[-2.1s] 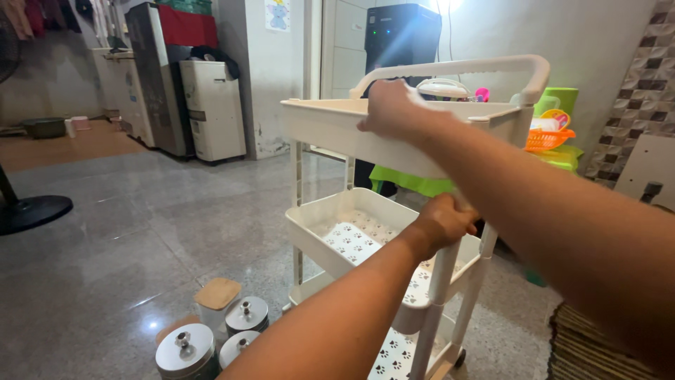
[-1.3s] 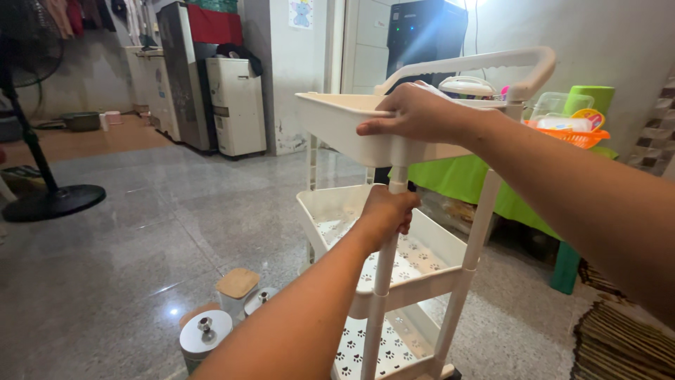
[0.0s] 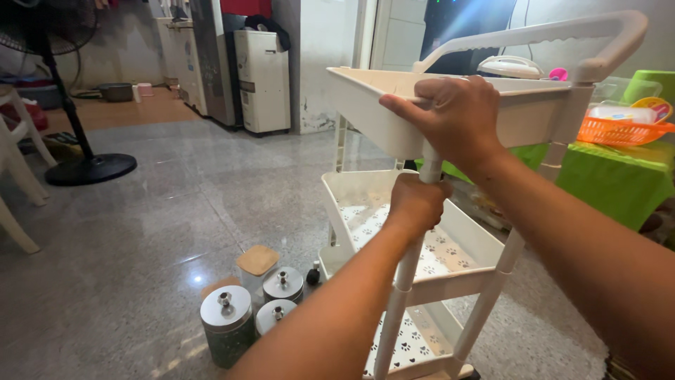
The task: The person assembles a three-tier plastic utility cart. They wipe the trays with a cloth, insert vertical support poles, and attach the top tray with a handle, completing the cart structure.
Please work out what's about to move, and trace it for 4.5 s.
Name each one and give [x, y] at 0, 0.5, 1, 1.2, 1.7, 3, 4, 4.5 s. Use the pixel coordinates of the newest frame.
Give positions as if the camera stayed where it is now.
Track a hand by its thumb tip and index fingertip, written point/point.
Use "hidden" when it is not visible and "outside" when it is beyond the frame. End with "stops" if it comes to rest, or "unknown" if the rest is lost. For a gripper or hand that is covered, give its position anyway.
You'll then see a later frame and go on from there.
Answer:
white three-tier utility cart: [427, 216] [427, 217] [415, 218] [400, 220] [405, 218] [398, 216] [419, 220] [427, 222]
left hand: [447, 185]/[439, 196] [442, 182]/[435, 196] [401, 182]/[392, 186] [376, 178]/[357, 183] [395, 182]/[371, 170] [514, 184]/[496, 183] [509, 179]/[544, 57] [524, 150]/[550, 65]
right hand: [384, 103]/[428, 119] [379, 102]/[423, 119] [454, 85]/[451, 88] [498, 68]/[493, 79] [557, 43]/[540, 50] [539, 45]/[522, 60] [501, 139]/[538, 66] [510, 116]/[546, 81]

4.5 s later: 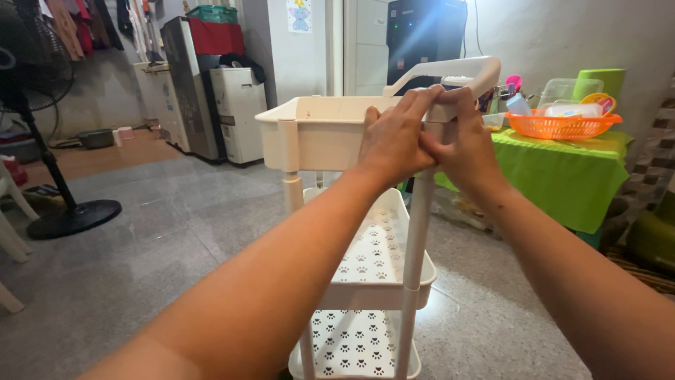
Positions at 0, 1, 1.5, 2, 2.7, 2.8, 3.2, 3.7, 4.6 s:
white three-tier utility cart: [364, 232] [343, 234] [325, 235] [323, 232] [319, 235] [319, 235] [320, 234] [323, 233] [336, 224]
left hand: [437, 158]/[440, 86] [311, 184]/[282, 188] [298, 192]/[288, 199] [284, 183]/[284, 190] [287, 175]/[286, 189] [284, 172]/[283, 190] [293, 185]/[290, 195] [291, 179]/[290, 193] [408, 215]/[371, 190]
right hand: [418, 131]/[441, 99] [260, 114]/[295, 119] [232, 152]/[255, 128] [215, 130]/[253, 134] [215, 130]/[251, 133] [213, 130]/[250, 134] [215, 130]/[249, 135] [218, 128]/[253, 134] [379, 141]/[405, 125]

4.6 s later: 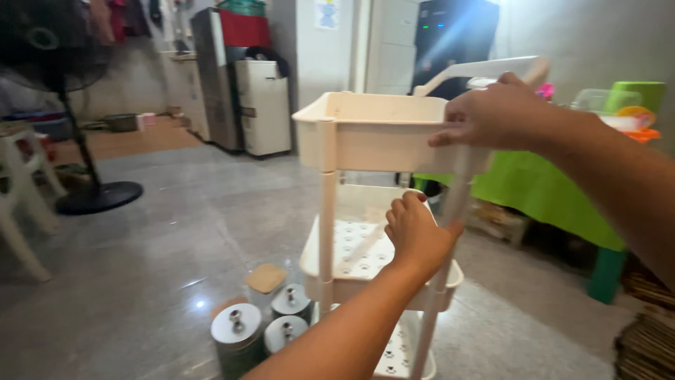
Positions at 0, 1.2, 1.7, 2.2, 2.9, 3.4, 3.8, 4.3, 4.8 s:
white three-tier utility cart: [382, 227] [396, 233] [397, 238] [405, 239] [426, 237] [417, 236] [412, 238] [422, 242] [438, 236]
left hand: [459, 223]/[420, 196] [465, 225]/[450, 234] [478, 220]/[468, 236] [485, 234]/[463, 237] [413, 196]/[403, 199] [370, 158]/[351, 145] [387, 191]/[380, 199] [403, 203]/[394, 206] [447, 208]/[442, 215]
right hand: [436, 147]/[461, 133] [410, 154]/[461, 141] [412, 147]/[472, 148] [423, 146]/[481, 149] [470, 137]/[513, 144] [380, 110]/[408, 127] [328, 130]/[363, 142] [353, 128]/[380, 139] [400, 124]/[418, 141]

